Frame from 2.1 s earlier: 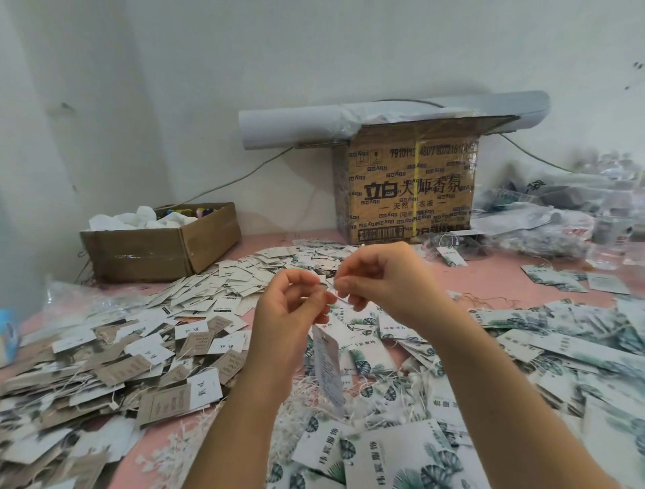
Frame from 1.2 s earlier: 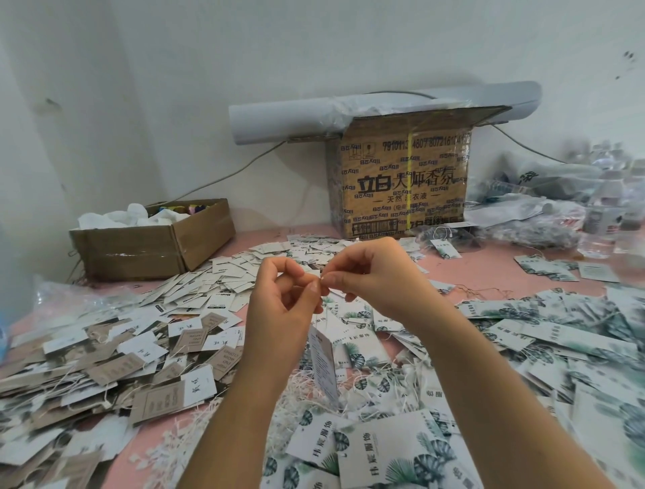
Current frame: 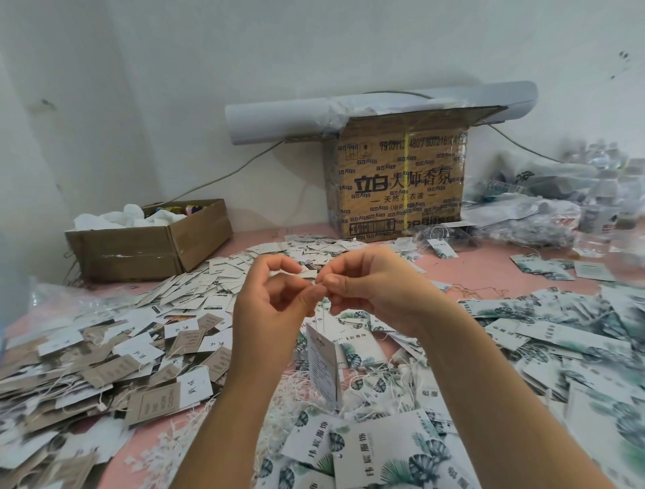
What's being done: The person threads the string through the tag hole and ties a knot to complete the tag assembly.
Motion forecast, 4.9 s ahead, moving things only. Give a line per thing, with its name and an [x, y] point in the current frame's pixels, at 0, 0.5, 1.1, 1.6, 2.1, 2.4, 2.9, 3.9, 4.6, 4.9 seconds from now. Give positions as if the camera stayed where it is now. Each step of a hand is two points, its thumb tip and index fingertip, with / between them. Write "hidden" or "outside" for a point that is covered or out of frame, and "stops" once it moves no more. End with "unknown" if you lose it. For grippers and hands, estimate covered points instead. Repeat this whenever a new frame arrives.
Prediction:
leaf-print hang tag: [324, 366] [323, 369] [334, 336] [295, 300] [286, 291] [329, 345] [356, 430] [352, 434] stops
left hand: [331, 288]/[301, 270] [322, 285]/[301, 282] [330, 325]/[332, 322] [289, 284]/[273, 262] [279, 261]/[260, 249] [262, 283]/[274, 289] [281, 383]/[287, 380] [307, 329]/[307, 341] [310, 328]/[314, 325] [303, 343]/[300, 323]
right hand: [322, 287]/[317, 288] [310, 282]/[314, 292] [348, 237]/[348, 244] [293, 292]/[288, 305] [304, 297]/[276, 284] [357, 323]/[326, 319] [357, 392]/[343, 388] [323, 317]/[328, 332] [323, 336]/[310, 321] [309, 357]/[316, 322]

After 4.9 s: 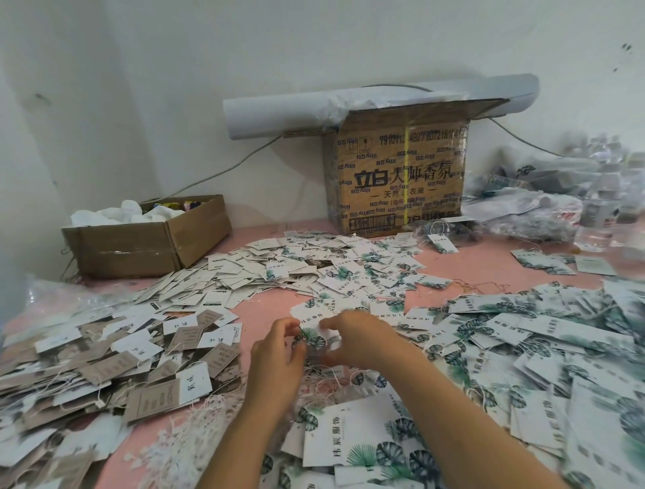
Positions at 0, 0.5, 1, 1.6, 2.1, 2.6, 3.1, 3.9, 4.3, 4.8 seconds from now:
leaf-print hang tag: [313, 325] [310, 323] [290, 333] [291, 335] [290, 334] [290, 335] [291, 329] [300, 333] [304, 316] [301, 309]
leaf-print tag card: hidden hidden [356, 336] [356, 336] [354, 333] [354, 333] [355, 303] [307, 308] [306, 312] [303, 307]
left hand: [303, 339]/[300, 318] [301, 324]/[317, 310] [289, 333]/[287, 323] [290, 339]/[287, 328] [289, 337]/[286, 327] [290, 337]/[285, 326] [283, 330]/[282, 320] [295, 288]/[286, 286] [299, 280]/[296, 272] [298, 266]/[306, 253]
right hand: [309, 352]/[316, 318] [306, 319]/[299, 321] [384, 299]/[359, 299] [343, 353]/[372, 339] [353, 349]/[375, 337] [371, 340]/[374, 327] [369, 300]/[376, 315] [327, 315]/[335, 328] [332, 274]/[334, 273] [308, 266]/[308, 270]

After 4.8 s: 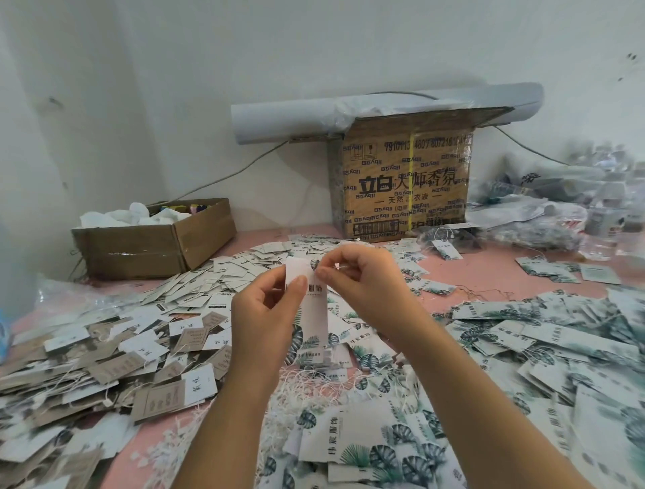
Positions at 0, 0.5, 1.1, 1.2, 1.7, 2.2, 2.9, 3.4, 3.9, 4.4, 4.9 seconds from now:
leaf-print hang tag: [308, 313] [314, 310] [316, 318] [322, 322] [309, 345] [316, 348] [325, 360] [320, 363] [322, 365] [330, 355] [310, 333]
thin white string: hidden [316, 266] [307, 275] [306, 276] [312, 292] [319, 295] [324, 296] [320, 295] [318, 303] [324, 282] [330, 272]
left hand: [305, 270]/[314, 257] [315, 271]/[323, 257] [309, 281]/[307, 278] [307, 279]/[305, 280] [261, 275]/[263, 275] [293, 281]/[292, 271] [323, 286]/[325, 279] [321, 285]/[324, 282] [327, 295]/[318, 289] [366, 328]/[322, 267] [313, 302]/[333, 286]
right hand: [315, 271]/[315, 275] [318, 264]/[316, 264] [305, 275]/[306, 282] [305, 277]/[304, 285] [334, 279]/[340, 293] [346, 266]/[338, 266] [315, 278]/[321, 279] [320, 280]/[320, 282] [317, 289]/[320, 295] [329, 252]/[330, 258] [349, 241]/[343, 238]

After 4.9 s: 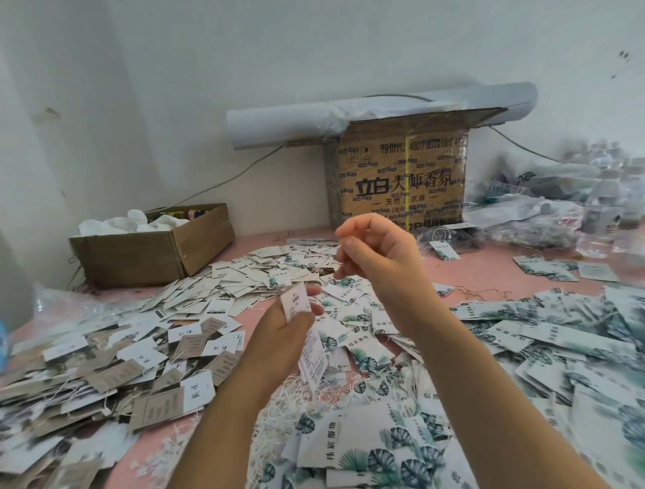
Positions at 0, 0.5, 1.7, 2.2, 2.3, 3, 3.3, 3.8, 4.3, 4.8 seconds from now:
leaf-print hang tag: [305, 338] [295, 304] [359, 444] stops
leaf-print hang tag: hidden hidden [315, 330] [315, 330] [315, 330] [315, 330] [320, 328] [308, 317] [299, 340] [298, 344]
thin white string: hidden hidden [299, 375] [310, 333] [315, 325] hidden hidden hidden hidden hidden
left hand: [309, 306]/[329, 290] [319, 312]/[299, 295] [297, 367]/[298, 372] [306, 327]/[310, 333] [308, 325]/[308, 334] [313, 344]/[318, 342] [319, 356]/[323, 334] [309, 322]/[301, 297] [282, 321]/[286, 314] [288, 326]/[292, 320]
right hand: [343, 245]/[337, 243] [311, 306]/[285, 312] [333, 377]/[324, 379] [311, 333]/[317, 345] [320, 320]/[323, 332] [336, 315]/[353, 322] [324, 339]/[357, 346] [330, 309]/[337, 324] [355, 355]/[379, 349] [360, 361]/[376, 342]

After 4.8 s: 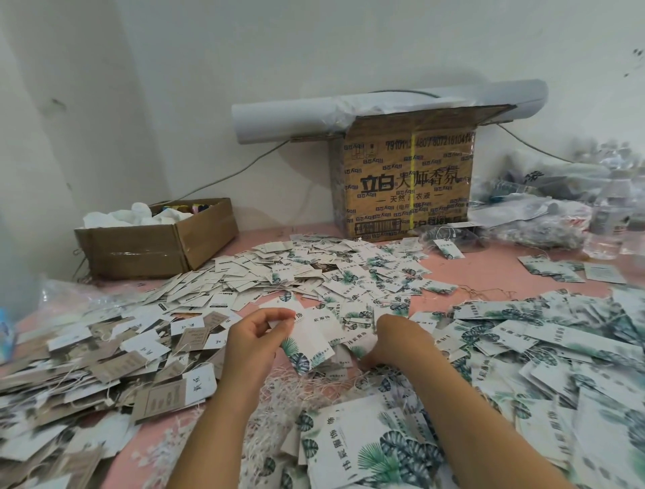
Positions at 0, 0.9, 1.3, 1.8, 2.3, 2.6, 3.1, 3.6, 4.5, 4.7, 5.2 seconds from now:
leaf-print hang tag: [300, 339] [301, 341] [313, 345] [315, 341] [320, 339] [322, 324] [311, 317] [311, 312] [312, 310] [313, 312] [310, 307]
leaf-print tag card: [361, 341] [366, 331] [330, 303] [329, 318] [333, 321] [326, 318] [313, 314] [314, 310] hidden hidden hidden
left hand: [291, 321]/[295, 315] [290, 324]/[295, 317] [302, 303]/[315, 314] [315, 303]/[320, 328] [323, 305]/[316, 330] [320, 299]/[319, 321] [306, 289]/[300, 277] [309, 288]/[302, 271] [316, 290]/[312, 266] [321, 292]/[313, 268] [313, 288]/[317, 264]
right hand: [362, 358]/[378, 339] [377, 328]/[386, 337] [349, 310]/[361, 324] [330, 297]/[335, 305] [328, 288]/[318, 268] [329, 288]/[331, 277] [346, 252]/[349, 235] [324, 268]/[317, 268] [318, 268]/[315, 274] [321, 265]/[318, 271] [315, 270]/[310, 275]

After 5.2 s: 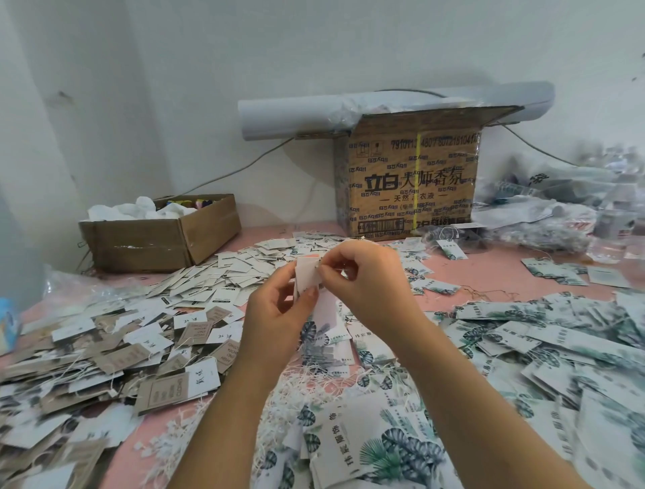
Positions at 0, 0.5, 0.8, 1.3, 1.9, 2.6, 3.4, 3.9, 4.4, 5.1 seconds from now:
leaf-print hang tag: [316, 302] [315, 312] [305, 317] [297, 315] [321, 358] [315, 359] [315, 366] [316, 351] [295, 318] [347, 315]
thin white string: [319, 264] [311, 265] [302, 274] [314, 286] [320, 296] [321, 295] [313, 302] [326, 283] hidden hidden
left hand: [318, 284]/[323, 260] [302, 273]/[319, 263] [303, 282]/[304, 276] [257, 270]/[260, 267] [322, 289]/[314, 279] [321, 286]/[312, 282] [319, 287]/[304, 271] [335, 339]/[330, 321] [285, 290]/[281, 278] [279, 303]/[282, 294]
right hand: [320, 266]/[315, 271] [314, 264]/[310, 270] [302, 274]/[300, 276] [359, 278]/[356, 281] [317, 283]/[318, 286] [321, 282]/[323, 284] [308, 282]/[312, 287] [331, 251]/[331, 257] [296, 288]/[281, 289] [354, 306]/[344, 307]

